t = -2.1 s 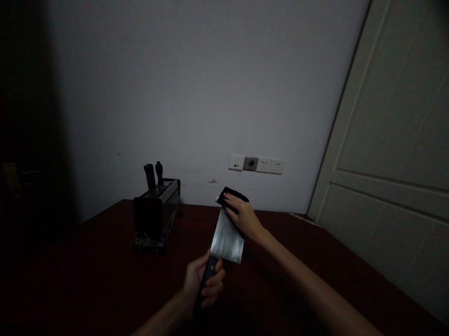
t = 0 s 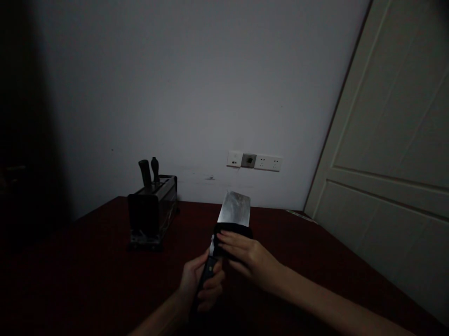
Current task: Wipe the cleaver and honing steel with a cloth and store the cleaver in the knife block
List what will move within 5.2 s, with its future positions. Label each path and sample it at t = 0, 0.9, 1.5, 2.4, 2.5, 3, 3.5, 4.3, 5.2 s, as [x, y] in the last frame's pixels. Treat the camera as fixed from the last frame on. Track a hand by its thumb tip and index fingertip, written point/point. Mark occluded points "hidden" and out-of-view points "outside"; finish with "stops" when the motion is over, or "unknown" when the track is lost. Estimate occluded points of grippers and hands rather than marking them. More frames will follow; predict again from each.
steel cleaver with black handle: [229, 224] [229, 230] [229, 236] [222, 235] [222, 236] [223, 235] [228, 241] [228, 241] [232, 244]
black cloth: [232, 236] [230, 231] [232, 228] [238, 235] [240, 231] [242, 229] [242, 213] [236, 207] [242, 202]
right hand: [229, 258]/[215, 242] [223, 252]/[215, 231] [225, 244]/[216, 233] [237, 249]/[226, 240] [238, 246]/[227, 237] [239, 245]/[228, 237] [235, 232]/[227, 225] [229, 222]/[221, 218] [237, 211]/[230, 207]

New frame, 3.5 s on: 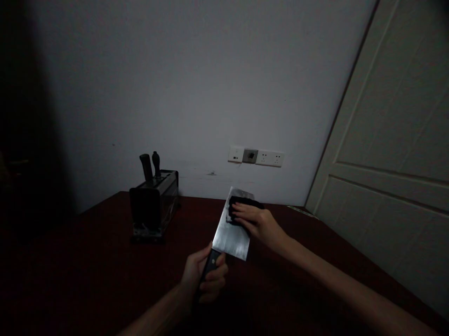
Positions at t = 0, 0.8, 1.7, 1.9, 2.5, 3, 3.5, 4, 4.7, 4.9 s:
black cloth: [243, 207] [238, 202] [244, 197] [237, 207] [231, 221] [239, 215] [241, 234] [242, 231] [232, 220] [233, 219]
right hand: [236, 225]/[228, 219] [230, 216]/[222, 212] [238, 205]/[231, 201] [232, 219]/[224, 213] [225, 232]/[216, 226] [234, 226]/[226, 219] [240, 246]/[228, 237] [240, 246]/[228, 238] [228, 236]/[216, 229] [229, 232]/[218, 226]

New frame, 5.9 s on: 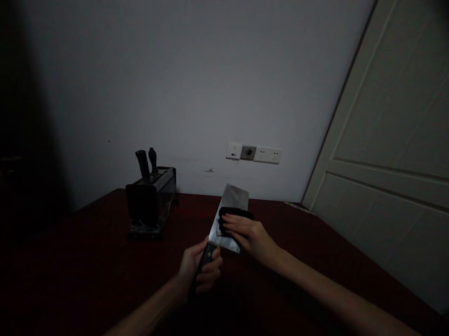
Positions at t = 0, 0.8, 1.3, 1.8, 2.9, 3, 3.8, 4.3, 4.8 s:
steel cleaver with black handle: [223, 231] [222, 227] [225, 220] [226, 228] [226, 227] [225, 226] [220, 219] [224, 213] [224, 226]
black cloth: [234, 219] [241, 215] [223, 223] [229, 196] [249, 188] [249, 191] [239, 227] [227, 225] [238, 205]
right hand: [231, 232]/[221, 225] [238, 230]/[228, 222] [219, 240]/[207, 232] [223, 207]/[215, 202] [248, 197]/[241, 191] [248, 202]/[240, 195] [238, 245]/[226, 236] [223, 242]/[212, 234] [235, 217]/[227, 209]

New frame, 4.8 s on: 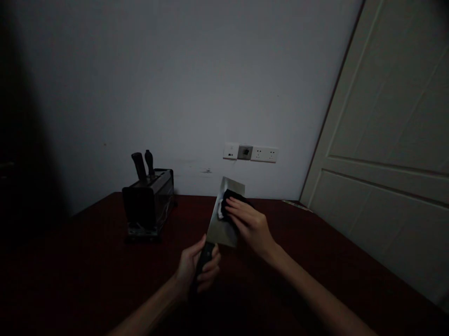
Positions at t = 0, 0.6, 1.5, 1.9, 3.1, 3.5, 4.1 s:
steel cleaver with black handle: [222, 226] [213, 213] [212, 208] [219, 210] [239, 201] [239, 201] [234, 204]
black cloth: [235, 204] [240, 241] [250, 244] [250, 244] [250, 244] [230, 221] [209, 197]
left hand: [206, 235]/[213, 255] [203, 226]/[210, 242] [212, 222]/[218, 229] [223, 223]/[229, 229] [225, 231]/[236, 226] unknown
right hand: [232, 216]/[224, 209] [236, 246]/[229, 240] [236, 227]/[233, 244] [224, 227]/[215, 234] [252, 217]/[240, 233] [251, 217]/[246, 235] [247, 222]/[245, 241]

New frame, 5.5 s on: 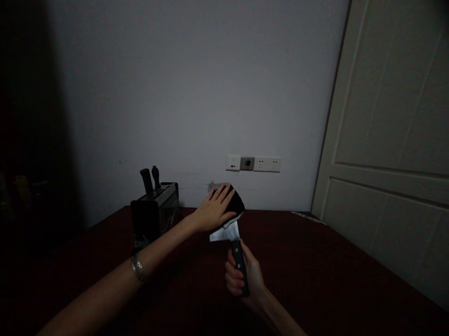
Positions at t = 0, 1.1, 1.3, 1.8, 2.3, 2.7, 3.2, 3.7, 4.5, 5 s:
steel cleaver with black handle: [227, 227] [224, 224] [225, 222] [223, 224] [224, 224] [228, 221] [229, 219] [227, 223] [228, 216] [229, 215]
black cloth: [229, 203] [229, 192] [235, 211] [224, 190] [217, 192] [221, 203] [227, 217] [231, 201] [241, 214] [240, 216]
left hand: [236, 217]/[237, 193] [235, 198]/[235, 180] [242, 221]/[246, 198] [230, 192]/[229, 177] [216, 198]/[221, 181] [221, 213]/[226, 193] [229, 230]/[235, 205] [236, 210]/[236, 190] [246, 225]/[250, 201] [244, 226]/[248, 203]
right hand: [240, 239]/[237, 264] [239, 240]/[237, 264] [240, 240]/[238, 265] [238, 240]/[237, 265] [240, 240]/[239, 264] [243, 239]/[241, 261] [244, 237]/[241, 260] [243, 237]/[241, 261] [243, 235]/[240, 260] [245, 236]/[243, 258]

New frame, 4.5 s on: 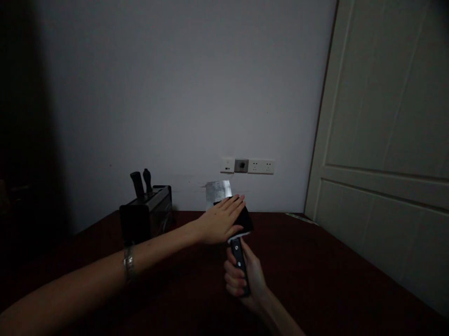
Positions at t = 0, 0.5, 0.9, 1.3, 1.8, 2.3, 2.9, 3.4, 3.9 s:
black cloth: [237, 217] [236, 218] [232, 206] [220, 191] [225, 200] [234, 216] [232, 198] [228, 196] [222, 194]
left hand: [242, 228]/[246, 203] [240, 229]/[244, 205] [234, 216]/[237, 194] [223, 197]/[224, 181] [225, 210]/[229, 190] [236, 227]/[243, 204] [238, 207]/[238, 188] [232, 204]/[236, 186] [223, 203]/[229, 185]

